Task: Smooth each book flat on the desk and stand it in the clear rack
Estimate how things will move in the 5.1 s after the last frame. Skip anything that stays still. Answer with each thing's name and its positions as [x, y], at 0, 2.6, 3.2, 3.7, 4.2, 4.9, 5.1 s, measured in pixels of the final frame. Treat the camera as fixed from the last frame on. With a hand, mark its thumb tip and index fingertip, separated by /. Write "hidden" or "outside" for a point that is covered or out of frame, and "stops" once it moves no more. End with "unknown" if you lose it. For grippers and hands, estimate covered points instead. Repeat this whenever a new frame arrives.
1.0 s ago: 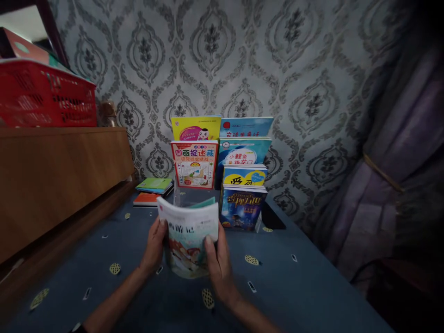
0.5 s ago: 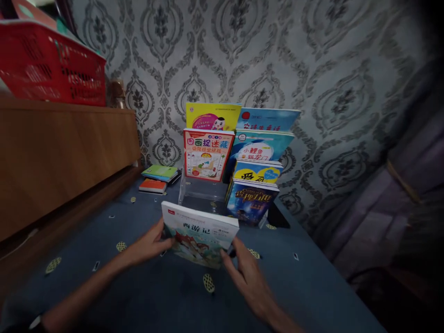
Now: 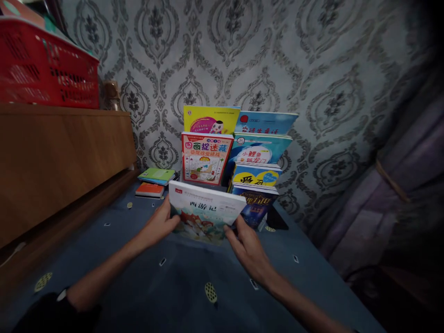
white Journey to the West picture book: [203, 215] [206, 154] [206, 159] [205, 160] [206, 160] [206, 159] [208, 157]
left hand: [177, 217]/[180, 198] [187, 154]/[187, 146] [187, 155]/[187, 150] [189, 154]/[191, 150] [189, 155]/[191, 149] [180, 153]/[185, 148] [169, 170]/[167, 166]
right hand: [224, 225]/[218, 214] [228, 148]/[227, 142] [229, 155]/[227, 146] [224, 160]/[224, 151] [222, 164]/[223, 150] [220, 163]/[225, 149] [205, 209]/[199, 198]

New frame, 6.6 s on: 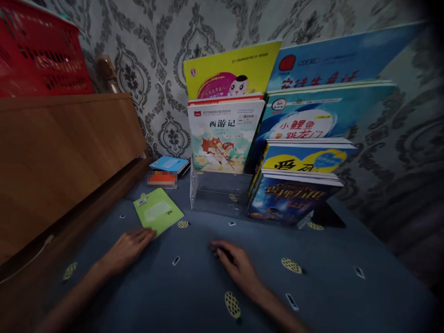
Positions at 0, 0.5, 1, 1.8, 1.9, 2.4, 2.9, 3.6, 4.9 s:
green-backed book with illustrated front cover: [158, 211] [161, 222] [206, 284] [267, 297] [268, 297] [276, 296] [279, 300] [278, 302] [280, 306]
left hand: [148, 233]/[158, 229] [155, 205]/[153, 197] [199, 243]/[202, 226] [231, 239]/[237, 224] [232, 239]/[238, 225] [260, 268]/[259, 236] [254, 250]/[261, 242] [270, 275]/[277, 257] [274, 329]/[289, 299]
right hand: [216, 248]/[209, 245] [219, 248]/[210, 245] [227, 248]/[216, 242] [241, 255]/[239, 231] [249, 256]/[247, 231] [275, 248]/[268, 223] [276, 247]/[265, 229] [275, 247]/[260, 236] [266, 264]/[260, 241]

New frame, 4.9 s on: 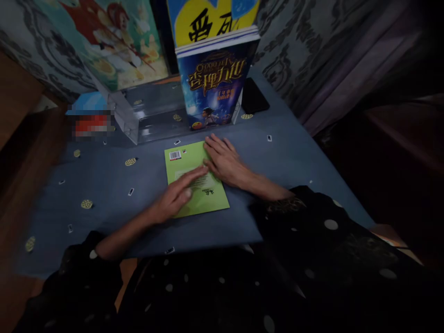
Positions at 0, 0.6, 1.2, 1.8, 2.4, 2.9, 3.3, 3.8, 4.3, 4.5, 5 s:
green-backed book with illustrated front cover: [196, 179] [188, 180] [193, 180] [165, 187] [166, 183] [167, 184] [168, 184] [179, 173] [177, 168] stops
left hand: [193, 194]/[210, 173] [156, 135]/[182, 143] [143, 137]/[160, 140] [190, 168]/[181, 161] [198, 178]/[191, 179] [194, 173]/[188, 179] [153, 189]/[171, 177] [164, 204]/[178, 185] [187, 199]/[189, 189] [186, 197]/[190, 190] [189, 199]/[193, 188]
right hand: [205, 160]/[200, 146] [181, 246]/[162, 220] [176, 167]/[168, 153] [207, 151]/[198, 147] [214, 147]/[203, 143] [215, 149]/[203, 145] [199, 173]/[194, 175] [196, 151]/[188, 149] [196, 163]/[189, 163] [196, 168]/[189, 168] [195, 196]/[187, 166]

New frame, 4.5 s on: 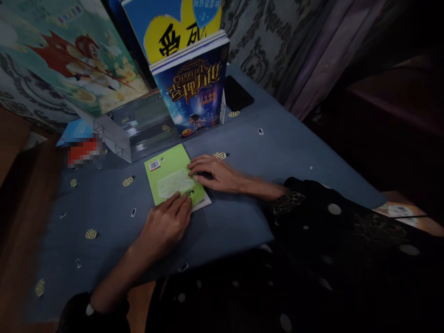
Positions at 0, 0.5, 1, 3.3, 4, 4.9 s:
green-backed book with illustrated front cover: [175, 180] [175, 180] [175, 188] [138, 180] hidden [70, 93]
left hand: [189, 210]/[192, 200] [193, 210]/[195, 198] [183, 162]/[184, 150] unknown
right hand: [193, 177]/[187, 178] [198, 206]/[184, 176] [199, 207]/[186, 163] [175, 170]/[174, 172] [75, 52]/[71, 51] [122, 93]/[112, 71]

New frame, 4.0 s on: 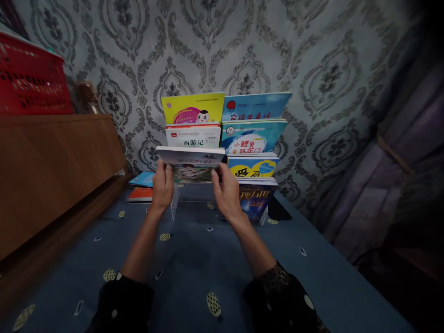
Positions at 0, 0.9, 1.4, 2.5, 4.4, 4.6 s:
green-backed book with illustrated front cover: [191, 166] [190, 177] [190, 177] [190, 180] stops
left hand: [169, 164]/[171, 168] [173, 174]/[173, 171] [173, 175]/[174, 168] [174, 171]/[173, 169] [156, 191]/[156, 186] unknown
right hand: [212, 171]/[207, 167] [205, 180]/[204, 168] [204, 181]/[204, 168] [207, 178]/[207, 167] [237, 164]/[231, 160] [236, 164]/[230, 161]

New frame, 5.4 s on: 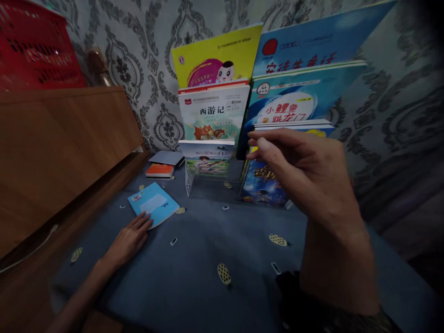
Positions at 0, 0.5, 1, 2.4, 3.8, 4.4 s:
light blue paperback book: [154, 203] [156, 215] [179, 242] [225, 255] stops
left hand: [146, 232]/[155, 223] [141, 209]/[139, 200] [172, 225]/[175, 210] [195, 219]/[208, 215] [231, 216]/[247, 217] [228, 219]/[248, 221]
right hand: [258, 143]/[245, 140] [186, 211]/[186, 210] [209, 244]/[203, 231] [241, 246]/[233, 231] [243, 239]/[235, 228] [244, 237]/[236, 225]

